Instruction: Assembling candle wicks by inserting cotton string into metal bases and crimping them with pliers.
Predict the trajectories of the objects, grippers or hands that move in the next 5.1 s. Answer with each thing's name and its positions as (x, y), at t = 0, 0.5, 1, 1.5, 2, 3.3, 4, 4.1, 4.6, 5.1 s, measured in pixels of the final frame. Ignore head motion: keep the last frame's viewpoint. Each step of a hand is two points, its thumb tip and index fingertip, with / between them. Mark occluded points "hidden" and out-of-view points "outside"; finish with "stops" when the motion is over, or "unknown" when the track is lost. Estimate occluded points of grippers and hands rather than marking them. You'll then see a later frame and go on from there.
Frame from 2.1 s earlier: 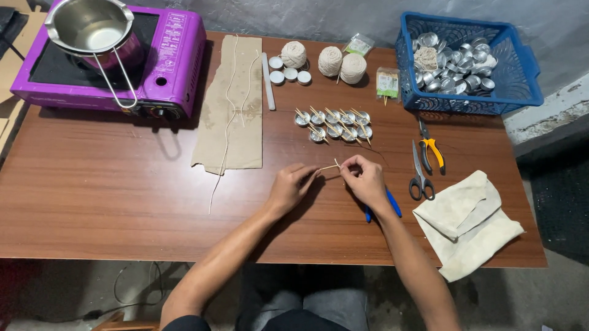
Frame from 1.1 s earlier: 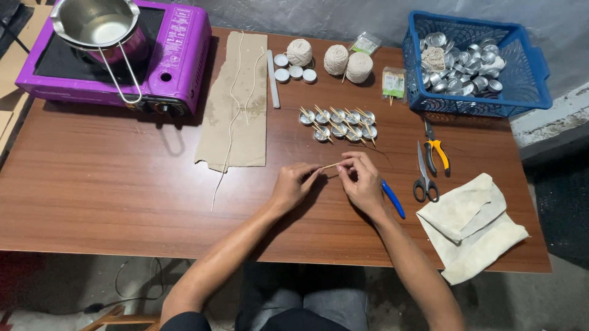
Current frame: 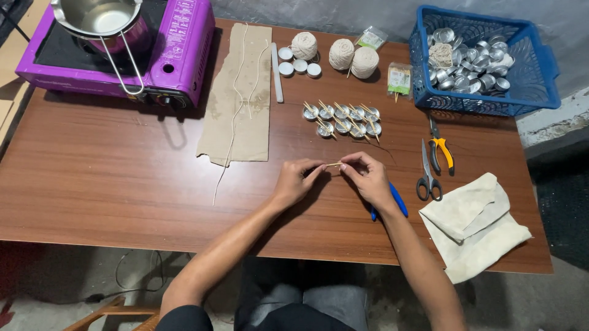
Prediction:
right hand: (340, 166)/(341, 159) (339, 168)/(342, 156) (340, 169)/(339, 161) (338, 171)/(336, 164) (338, 171)/(337, 162) (333, 174)/(330, 166) (338, 169)/(335, 163) (338, 170)/(335, 165) stops

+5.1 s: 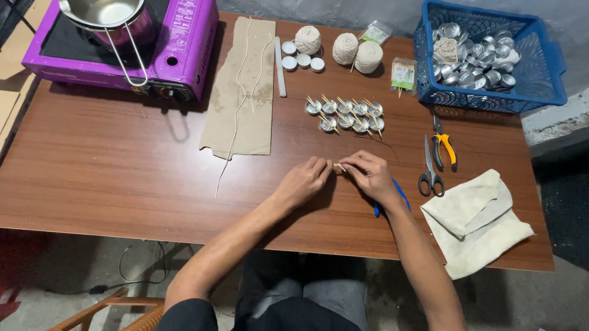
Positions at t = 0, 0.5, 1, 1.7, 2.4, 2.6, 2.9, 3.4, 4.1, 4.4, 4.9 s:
right hand: (343, 165)/(339, 162) (341, 168)/(336, 164) (339, 168)/(334, 163) (339, 171)/(337, 159) (335, 172)/(336, 159) (334, 172)/(335, 159) (337, 173)/(337, 159) (340, 174)/(337, 156) (339, 170)/(335, 168) (340, 169)/(336, 166) (356, 154)/(352, 151)

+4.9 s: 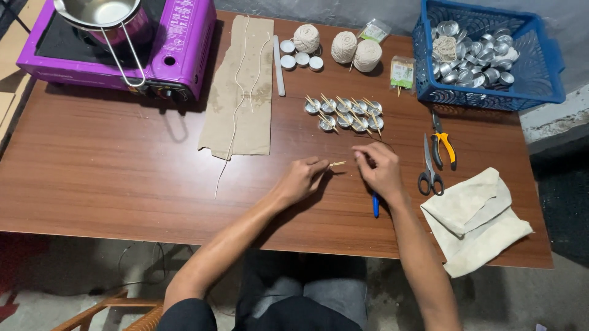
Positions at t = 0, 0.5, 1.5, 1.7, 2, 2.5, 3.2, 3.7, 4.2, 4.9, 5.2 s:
wooden toothpicks with cotton wick: (334, 165) (332, 162) (322, 147) (324, 147) (325, 149) (331, 158) (333, 160) (336, 163) stops
thin dark wire: (375, 139) (378, 146) (363, 155) (361, 157) (360, 152) (339, 170) (341, 176) (348, 188) (347, 188) (350, 192) (350, 195)
left hand: (326, 172)/(330, 172) (324, 171)/(329, 169) (317, 152)/(324, 149) (318, 152)/(324, 149) (319, 155)/(326, 153) (325, 163)/(334, 160) (327, 165)/(335, 161) (328, 168)/(336, 164) (328, 170)/(335, 166) (329, 171)/(336, 170) (328, 171)/(334, 172)
right hand: (355, 153)/(352, 149) (384, 148)/(385, 146) (366, 155)/(353, 145) (363, 154)/(349, 143) (369, 158)/(359, 159) (347, 160)/(337, 152) (343, 167)/(333, 153) (343, 166)/(337, 156) (338, 166)/(334, 160) (338, 169)/(335, 160) (337, 171)/(334, 161)

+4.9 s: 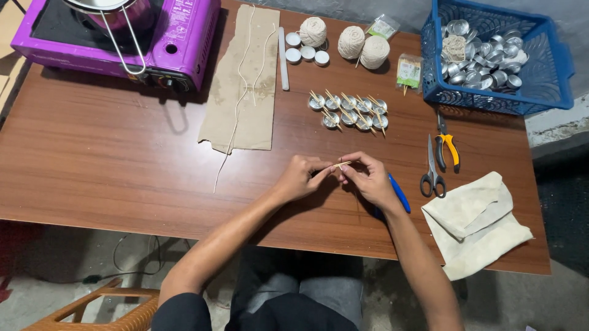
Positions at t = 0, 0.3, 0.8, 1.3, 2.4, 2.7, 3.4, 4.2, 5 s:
wooden toothpicks with cotton wick: (340, 165) (339, 166) (336, 169) (336, 171) (335, 179) (333, 182) (338, 168) (338, 173) (339, 173)
thin dark wire: (354, 192) (355, 195) (348, 195) (344, 196) (340, 190) (338, 193) (353, 191) stops
left hand: (333, 169)/(340, 169) (332, 169)/(338, 171) (332, 168)/(338, 178) (331, 172)/(334, 177) (330, 179)/(330, 187) (329, 183)/(328, 191) (320, 179)/(330, 170) (332, 172)/(334, 183) (333, 173)/(337, 181)
right hand: (342, 168)/(339, 158) (341, 170)/(339, 160) (338, 172)/(336, 164) (341, 167)/(338, 166) (339, 181)/(336, 176) (340, 187)/(337, 180) (343, 168)/(340, 167) (344, 175)/(339, 171) (344, 174)/(340, 167)

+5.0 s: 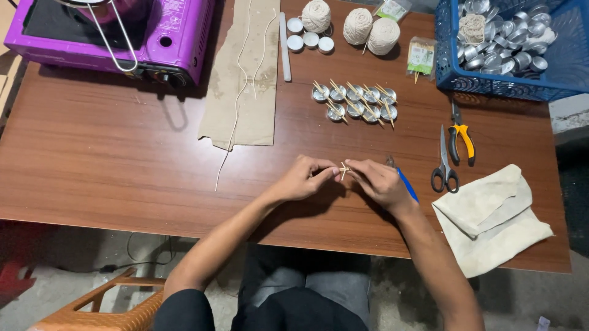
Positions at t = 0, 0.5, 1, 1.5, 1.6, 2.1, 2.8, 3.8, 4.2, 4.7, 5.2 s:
left hand: (337, 170)/(341, 179) (335, 170)/(342, 176) (337, 172)/(338, 186) (337, 170)/(343, 175) (336, 168)/(342, 170) (329, 168)/(336, 162) (327, 169)/(335, 163) (336, 165)/(343, 161) (337, 175)/(343, 170) (335, 173)/(339, 164) (337, 176)/(342, 163)
right hand: (347, 171)/(344, 164) (348, 173)/(346, 168) (345, 173)/(345, 176) (346, 171)/(344, 166) (344, 169)/(343, 163) (348, 163)/(344, 155) (347, 166)/(343, 159) (345, 163)/(343, 155) (348, 163)/(350, 157) (349, 162)/(349, 164) (350, 165)/(350, 165)

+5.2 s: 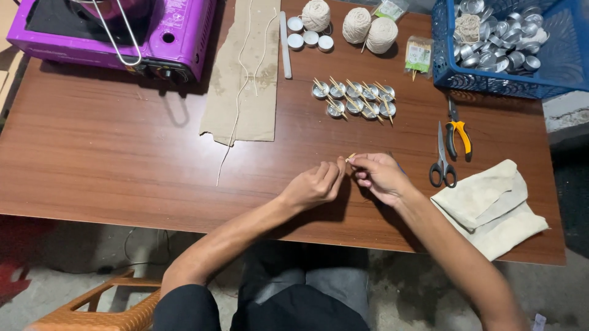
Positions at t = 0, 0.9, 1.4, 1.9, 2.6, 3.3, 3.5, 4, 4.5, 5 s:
wooden toothpicks with cotton wick: (349, 159) (351, 161) (353, 172) (356, 176) (363, 190) (362, 186) (357, 178) (345, 156) stops
thin dark wire: (357, 183) (356, 182) (356, 183) (358, 184) (361, 193) (356, 183) (354, 181) (352, 175) (357, 172) (357, 168)
blue-handled cutting pliers: (402, 174) (402, 174) (402, 174) (402, 174) (402, 174) (402, 174) (402, 174) (397, 180) (408, 173) (379, 183)
left hand: (337, 172)/(341, 160) (340, 172)/(344, 161) (340, 182)/(347, 169) (341, 183)/(350, 175) (347, 194)/(358, 188) (349, 183)/(356, 182) (348, 178)/(354, 177) (330, 162)/(336, 158) stops
right hand: (349, 162)/(349, 162) (350, 163)/(352, 164) (358, 173)/(358, 169) (361, 176)/(363, 174) (365, 198)/(370, 196) (359, 182)/(356, 186) (361, 179)/(347, 176) (381, 188)/(407, 178) (407, 184)/(405, 183) (365, 184)/(379, 188)

